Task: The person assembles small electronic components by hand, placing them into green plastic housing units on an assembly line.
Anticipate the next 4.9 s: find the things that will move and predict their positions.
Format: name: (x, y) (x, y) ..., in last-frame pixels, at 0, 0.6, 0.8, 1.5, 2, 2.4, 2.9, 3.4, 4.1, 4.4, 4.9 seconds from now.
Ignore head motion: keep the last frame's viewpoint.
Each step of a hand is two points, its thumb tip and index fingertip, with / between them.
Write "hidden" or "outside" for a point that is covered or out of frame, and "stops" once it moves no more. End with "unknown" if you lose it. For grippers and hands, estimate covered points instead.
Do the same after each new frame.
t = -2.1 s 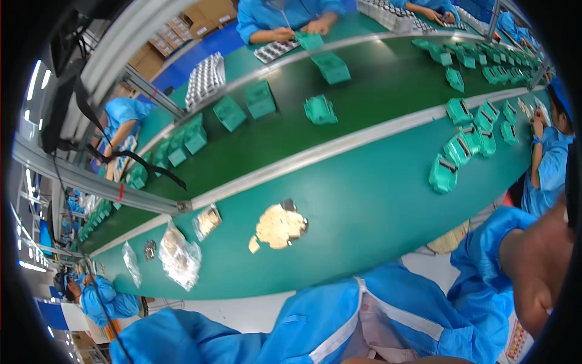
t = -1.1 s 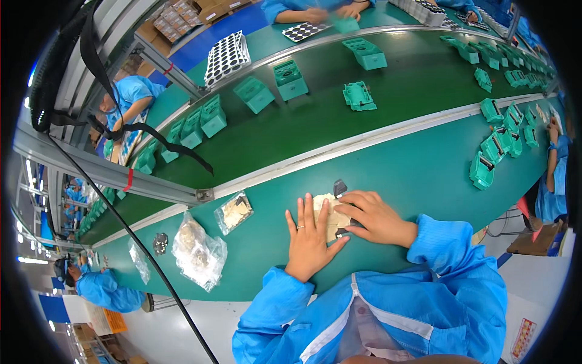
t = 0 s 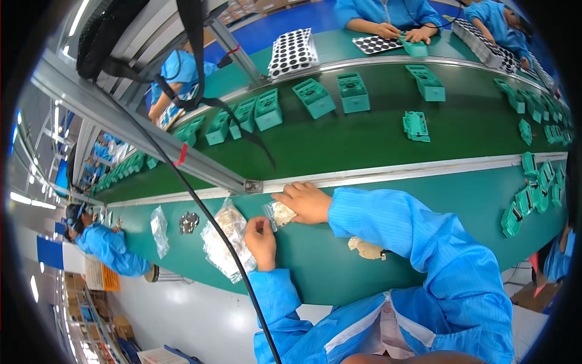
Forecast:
small clear bag with white label: (280, 214) hidden hidden hidden (332, 224) (365, 222) (380, 230) (379, 230) (383, 239) (377, 246) (376, 243)
left hand: (268, 220)/(265, 221) (298, 205)/(291, 204) (310, 204)/(303, 207) (303, 217)/(292, 216) (304, 216)/(321, 207) (342, 221)/(349, 210) (354, 237)/(361, 225) (363, 242)/(357, 212) (364, 242)/(367, 232) stops
right hand: (294, 218)/(275, 195) (289, 212)/(295, 206) (299, 201)/(308, 204) (304, 225)/(309, 219) (350, 227)/(357, 223) (390, 226)/(389, 217) (400, 234)/(389, 226) (400, 235)/(393, 225) (396, 242)/(389, 241) (395, 248)/(387, 240) (393, 252)/(390, 241)

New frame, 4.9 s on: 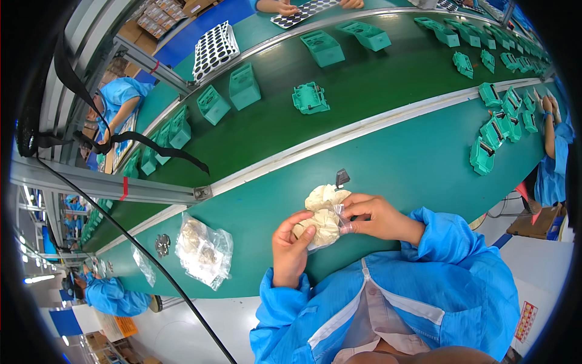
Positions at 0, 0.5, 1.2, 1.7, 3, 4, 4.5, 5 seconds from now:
small clear bag with white label: (320, 227) (322, 224) (331, 228) (327, 233) (321, 229) (327, 232) (324, 231) (287, 230)
left hand: (312, 230)/(309, 213) (315, 227)/(304, 205) (324, 235)/(320, 210) (304, 231)/(297, 212) (301, 229)/(299, 213) (319, 227)/(314, 222) (300, 229)/(299, 227) (264, 231)/(264, 228)
right hand: (346, 229)/(339, 218) (345, 222)/(333, 220) (340, 228)/(342, 228) (341, 223)/(347, 226) (343, 230)/(334, 218) (335, 243)/(337, 239) (342, 221)/(349, 223) (351, 217)/(352, 203)

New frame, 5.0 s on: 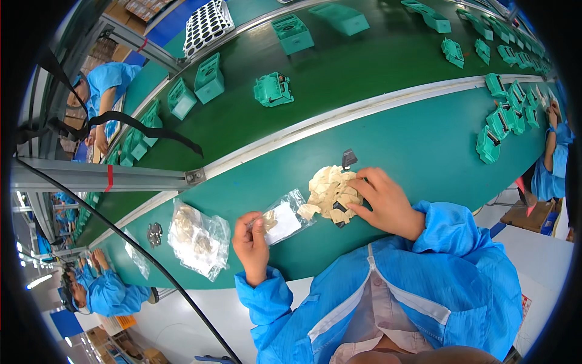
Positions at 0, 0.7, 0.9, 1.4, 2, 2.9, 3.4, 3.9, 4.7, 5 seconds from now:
small clear bag with white label: (285, 218) (298, 218) (311, 218) (328, 215) (339, 218) (334, 216) (264, 208) (225, 191) stops
pile of beige adhesive pieces: (333, 193) (333, 193) (333, 193) (333, 193) (333, 193) (333, 193) (333, 193) (353, 184) (323, 185) (315, 196)
left hand: (259, 219)/(259, 216) (268, 215)/(268, 212) (280, 214)/(281, 210) (303, 215)/(303, 211) (315, 218)/(312, 215) (302, 215)/(302, 210) (238, 208)/(236, 202) (359, 221)/(360, 189) (348, 196)/(344, 176) (359, 170)/(352, 150)
right hand: (353, 204)/(354, 189) (344, 204)/(338, 196) (339, 215)/(329, 211) (343, 213)/(331, 209) (340, 219)/(332, 211) (339, 220)/(345, 212) (357, 198)/(361, 192) (374, 193)/(368, 174) (361, 165)/(354, 152) (361, 164)/(362, 158)

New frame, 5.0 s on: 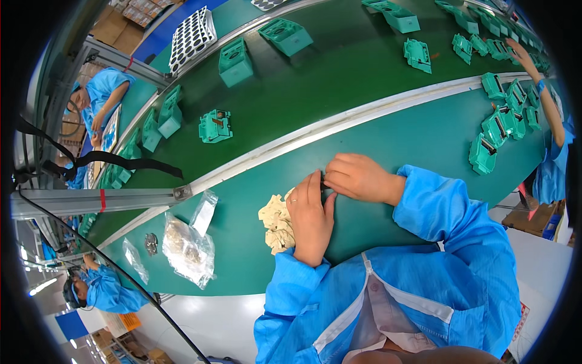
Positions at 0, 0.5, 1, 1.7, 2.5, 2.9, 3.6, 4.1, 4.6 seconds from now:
small black adhesive film piece: (324, 182) (324, 183) (328, 191) (341, 192) (368, 218) (360, 210) (373, 199) (376, 201) (376, 193)
beige backing paper piece: hidden hidden hidden hidden hidden hidden hidden (381, 197) (396, 196)
left hand: (329, 192)/(320, 173) (290, 221)/(287, 215) (316, 218)/(307, 201) (341, 202)/(340, 195) (357, 223)/(359, 214) (357, 221)/(356, 211) (367, 210)/(366, 201) (367, 211)/(366, 204) (369, 205)/(367, 197)
right hand: (332, 185)/(332, 180) (336, 189)/(328, 179) (341, 194)/(331, 186) (349, 198)/(343, 188) (369, 217)/(368, 210) (368, 219)/(368, 210) (379, 209)/(381, 201) (386, 203)/(388, 197) (388, 208)/(389, 195)

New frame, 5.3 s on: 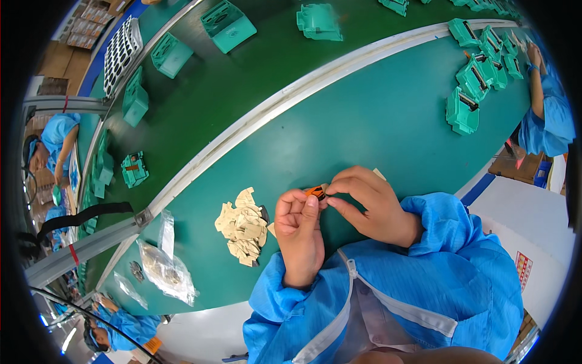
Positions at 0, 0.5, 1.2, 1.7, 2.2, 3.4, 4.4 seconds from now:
small black adhesive film piece: (316, 192) (321, 193) (327, 210) (341, 210) (382, 131) outside (494, 85)
left hand: (312, 200)/(308, 193) (319, 204)/(312, 198) (319, 219)/(320, 216) (341, 235)/(345, 217) (273, 221)/(267, 199) (336, 203)/(338, 183) (342, 197)/(345, 178)
right hand: (334, 204)/(333, 192) (335, 195)/(335, 185) (369, 190)/(365, 183) (351, 213)/(353, 207) (391, 132)/(394, 123) (373, 52)/(377, 4) (474, 119)/(501, 90)

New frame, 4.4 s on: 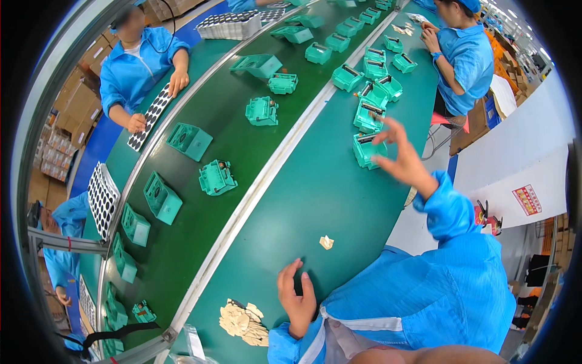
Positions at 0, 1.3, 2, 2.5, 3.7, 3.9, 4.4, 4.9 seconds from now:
small black adhesive film piece: (375, 116) (264, 239) (321, 272) (317, 281) (314, 283) (314, 283) (318, 293) (317, 302)
green plastic housing: (369, 150) (318, 284) (314, 294) (314, 300) (313, 303) (313, 303) (311, 306) (313, 308)
left hand: (304, 275)/(298, 261) (322, 288)/(288, 264) (312, 293)/(293, 276) (313, 296)/(300, 281) (316, 292)/(302, 283) (316, 294)/(302, 284) (315, 299)/(302, 290) (310, 308)/(302, 298)
right hand: (376, 155)/(381, 116) (303, 281)/(277, 240) (321, 266)/(326, 264) (324, 281)/(327, 275) (319, 283)/(326, 275) (319, 283)/(325, 275) (320, 290)/(324, 285) (317, 299)/(324, 294)

